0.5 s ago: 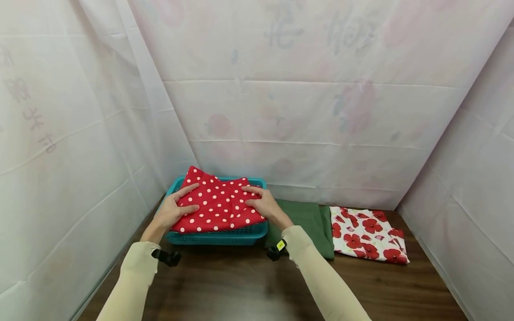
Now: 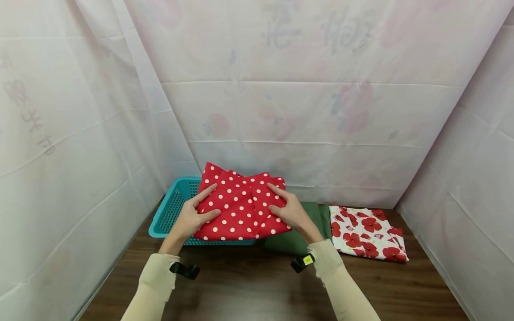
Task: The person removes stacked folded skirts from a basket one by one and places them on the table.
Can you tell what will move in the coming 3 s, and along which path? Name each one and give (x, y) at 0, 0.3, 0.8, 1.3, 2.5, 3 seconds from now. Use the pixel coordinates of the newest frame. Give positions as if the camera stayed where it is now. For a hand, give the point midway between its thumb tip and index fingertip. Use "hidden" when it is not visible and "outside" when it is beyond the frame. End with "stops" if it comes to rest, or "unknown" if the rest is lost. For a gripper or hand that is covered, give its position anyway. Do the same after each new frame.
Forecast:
red polka dot skirt: (242, 205) (260, 219) (282, 237) (297, 259) (299, 289) (299, 288)
left hand: (211, 199) (228, 212) (251, 228) (267, 248) (270, 284) (270, 280)
right hand: (260, 197) (277, 210) (299, 228) (311, 244) (316, 284) (316, 283)

